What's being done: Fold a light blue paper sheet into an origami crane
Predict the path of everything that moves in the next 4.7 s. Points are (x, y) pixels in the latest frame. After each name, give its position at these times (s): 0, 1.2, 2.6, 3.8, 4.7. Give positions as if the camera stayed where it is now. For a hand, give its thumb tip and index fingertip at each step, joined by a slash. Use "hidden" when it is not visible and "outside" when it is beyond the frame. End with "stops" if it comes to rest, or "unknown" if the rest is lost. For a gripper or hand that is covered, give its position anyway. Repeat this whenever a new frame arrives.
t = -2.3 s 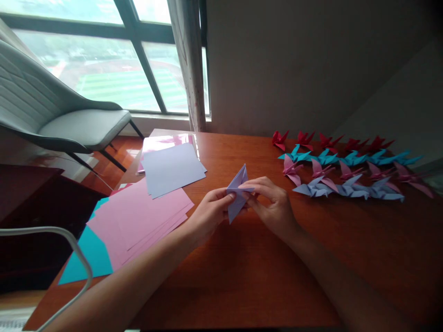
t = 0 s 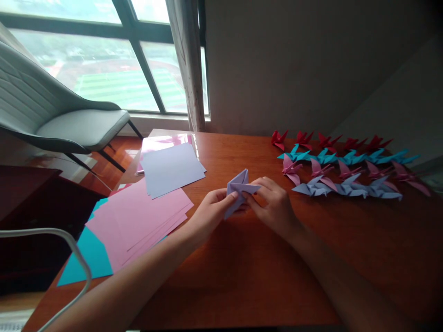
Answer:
light blue folded paper: (237, 193) (235, 192) (238, 191) (239, 190) (247, 199)
left hand: (244, 192)/(249, 197) (238, 192)/(244, 194) (238, 188)/(247, 194) (240, 188)/(242, 193) (257, 209)/(251, 212)

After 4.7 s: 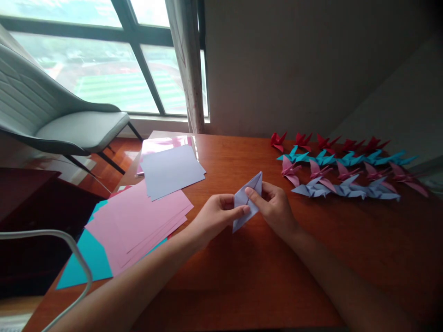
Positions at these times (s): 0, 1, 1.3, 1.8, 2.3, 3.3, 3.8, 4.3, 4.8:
light blue folded paper: (247, 201) (252, 198) (249, 200) (249, 201) (246, 194) (238, 184) (238, 183) (240, 188) (242, 211)
left hand: (257, 210)/(251, 213) (254, 207)/(247, 214) (254, 206)/(248, 213) (253, 206)/(247, 214) (245, 195)/(240, 205) (233, 183)/(232, 190) (233, 183)/(232, 188) (235, 186)/(233, 196) (237, 206)/(239, 203)
right hand: (246, 189)/(249, 199) (245, 191)/(247, 199) (243, 193)/(245, 201) (251, 185)/(255, 196) (259, 177)/(260, 194) (265, 176)/(262, 174) (266, 173)/(263, 175) (264, 175)/(263, 180) (248, 208)/(244, 210)

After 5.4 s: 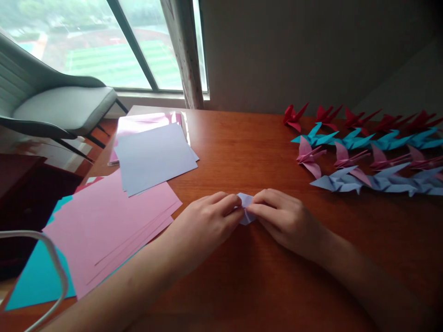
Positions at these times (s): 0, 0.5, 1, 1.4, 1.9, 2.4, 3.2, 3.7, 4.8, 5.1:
left hand: (235, 219)/(241, 217) (240, 224)/(243, 221) (237, 218)/(242, 215) (236, 217)/(240, 218) (236, 214)/(241, 216) (238, 211)/(243, 212) (238, 210)/(241, 216) (238, 212)/(240, 217) (231, 213)/(244, 209) (232, 214)/(243, 211)

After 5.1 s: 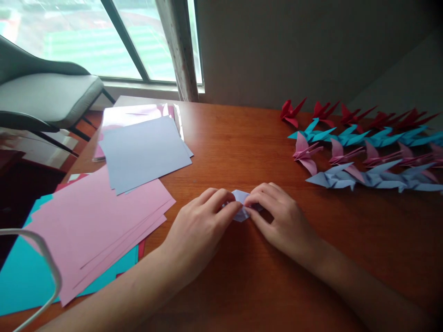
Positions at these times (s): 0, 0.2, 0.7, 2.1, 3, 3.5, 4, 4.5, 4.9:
left hand: (228, 212)/(239, 209) (230, 223)/(238, 216) (230, 228)/(235, 219) (227, 225)/(234, 214) (229, 224)/(233, 214) (230, 224)/(236, 213) (231, 218)/(235, 213) (229, 212)/(233, 213) (230, 209)/(232, 211)
right hand: (249, 206)/(247, 211) (250, 207)/(247, 212) (254, 204)/(254, 203) (249, 220)/(242, 216) (247, 222)/(240, 215) (249, 218)/(244, 215) (250, 214)/(245, 215) (250, 207)/(249, 212) (250, 209)/(247, 213)

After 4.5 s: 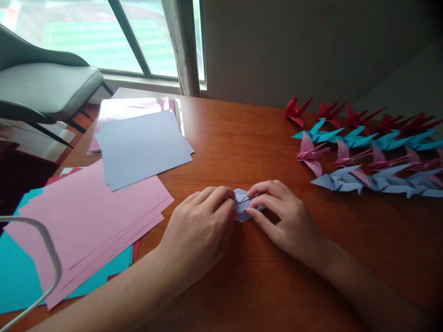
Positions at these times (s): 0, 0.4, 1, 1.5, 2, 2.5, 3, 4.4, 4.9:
left hand: (230, 213)/(233, 213) (231, 210)/(232, 212) (232, 212)/(233, 214) (225, 216)/(229, 215) (214, 215)/(222, 214) (231, 211)/(232, 215) (232, 210)/(234, 214) (233, 207)/(232, 212) (235, 207)/(233, 211)

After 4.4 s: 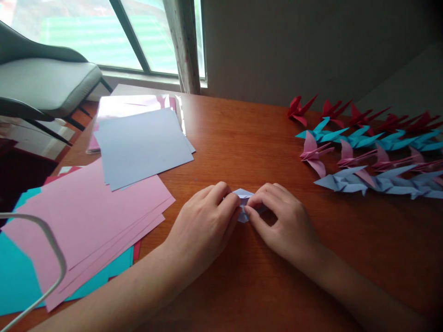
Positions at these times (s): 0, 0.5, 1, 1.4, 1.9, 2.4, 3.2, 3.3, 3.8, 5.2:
left hand: (235, 207)/(234, 212) (237, 208)/(234, 211) (236, 208)/(236, 210) (236, 209)/(236, 211) (235, 208)/(237, 210) (224, 212)/(238, 208) (231, 207)/(235, 208) (231, 207)/(235, 208) (232, 210)/(236, 208) (236, 218)/(247, 208)
right hand: (250, 207)/(252, 214) (251, 207)/(253, 214) (251, 208)/(249, 212) (258, 210)/(248, 209) (254, 209)/(250, 210) (251, 208)/(250, 210) (246, 207)/(250, 211) (253, 204)/(250, 206) (252, 207)/(243, 204) (251, 216)/(247, 208)

